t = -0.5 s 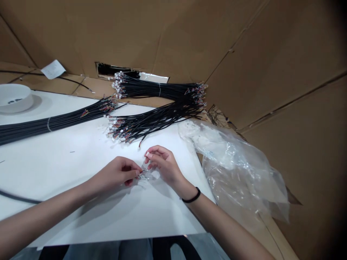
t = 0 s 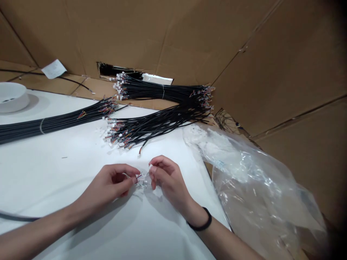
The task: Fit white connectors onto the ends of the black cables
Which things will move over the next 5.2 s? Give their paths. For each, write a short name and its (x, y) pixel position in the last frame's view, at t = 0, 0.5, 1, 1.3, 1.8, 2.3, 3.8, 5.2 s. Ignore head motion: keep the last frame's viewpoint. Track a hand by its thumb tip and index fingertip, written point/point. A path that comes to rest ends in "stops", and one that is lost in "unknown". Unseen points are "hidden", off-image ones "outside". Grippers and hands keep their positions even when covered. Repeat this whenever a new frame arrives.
black cable: (19, 218) (37, 214) (35, 213) (36, 212) (38, 210) (36, 211) (31, 214) outside
small white connector: (150, 168) (150, 167) (147, 166) (146, 169) (143, 172) stops
left hand: (139, 178)/(140, 178) (138, 175)/(137, 175) (137, 173)/(136, 174) (137, 173)/(136, 176) (138, 173)/(139, 176) (136, 171)/(137, 175) (135, 171)/(134, 174) (133, 169)/(133, 174)
right hand: (149, 167)/(150, 166) (148, 167)/(148, 167) (146, 167)/(147, 165) (145, 170)/(146, 168) (144, 173)/(144, 170) (144, 173)/(143, 169) (146, 167)/(142, 167) (145, 167)/(139, 166)

